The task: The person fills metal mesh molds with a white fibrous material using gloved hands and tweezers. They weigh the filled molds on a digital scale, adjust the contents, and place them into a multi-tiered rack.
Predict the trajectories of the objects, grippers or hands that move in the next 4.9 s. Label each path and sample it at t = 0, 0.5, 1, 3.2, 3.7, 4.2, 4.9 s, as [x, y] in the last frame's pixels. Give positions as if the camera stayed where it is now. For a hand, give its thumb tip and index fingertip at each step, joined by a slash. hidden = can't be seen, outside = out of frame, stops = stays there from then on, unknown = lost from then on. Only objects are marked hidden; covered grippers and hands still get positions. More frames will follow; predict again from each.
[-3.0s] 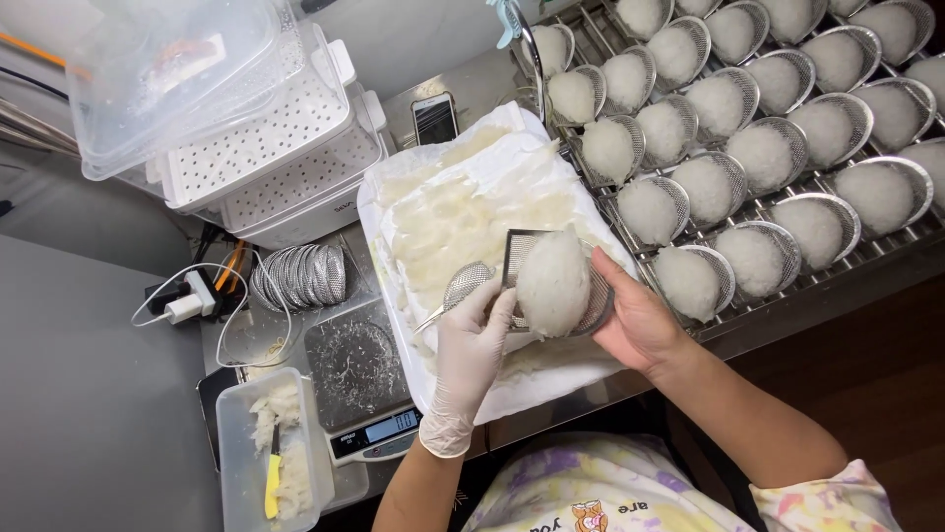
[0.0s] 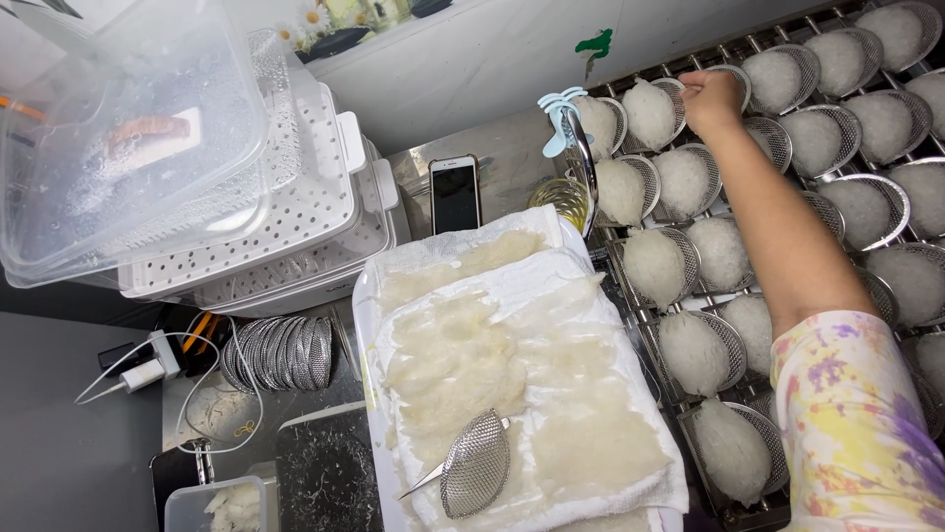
metal mesh mold filled with white fiber: [685, 182] [685, 182] [690, 179] hidden outside [663, 499] [706, 463]
metal tweezers: [428, 477] [428, 477] [428, 477] hidden [428, 468] [385, 478] [439, 362]
right hand: [691, 93]/[677, 80] [711, 91]/[697, 79] [713, 151]/[709, 151] unknown

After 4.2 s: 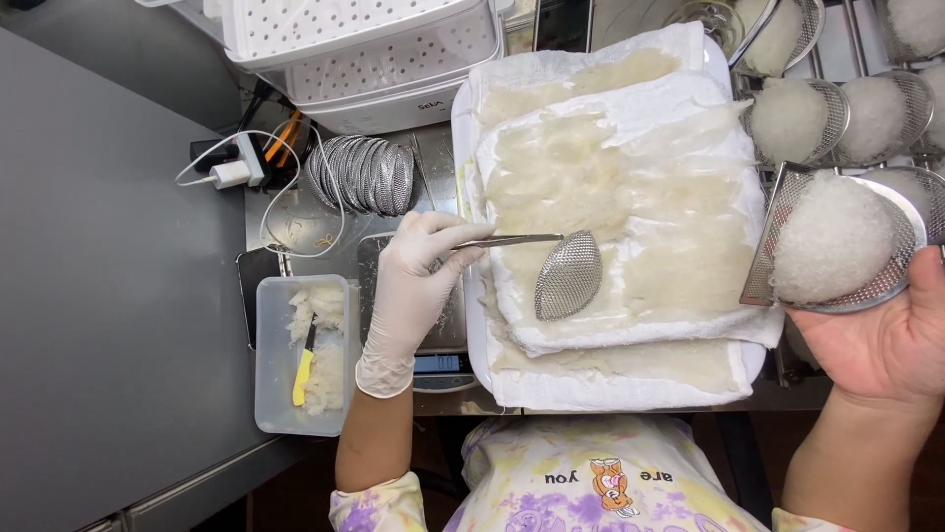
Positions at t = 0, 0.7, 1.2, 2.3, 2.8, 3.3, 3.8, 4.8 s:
metal mesh mold filled with white fiber: [834, 239] [860, 233] [863, 225] [851, 226] [847, 230] stops
metal tweezers: [505, 241] [570, 140] [649, 176] [643, 179] [644, 178] [644, 180] [643, 178] [656, 184]
left hand: [478, 249]/[490, 231] [611, 150]/[606, 127] [685, 182]/[697, 162] [681, 178]/[691, 162] [682, 176]/[690, 163] [682, 178]/[692, 163] [682, 176]/[690, 163] [696, 183]/[707, 166]
right hand: [930, 253]/[873, 175] outside/[896, 179] outside/[897, 175] [939, 238]/[878, 180] [928, 241]/[886, 185] stops

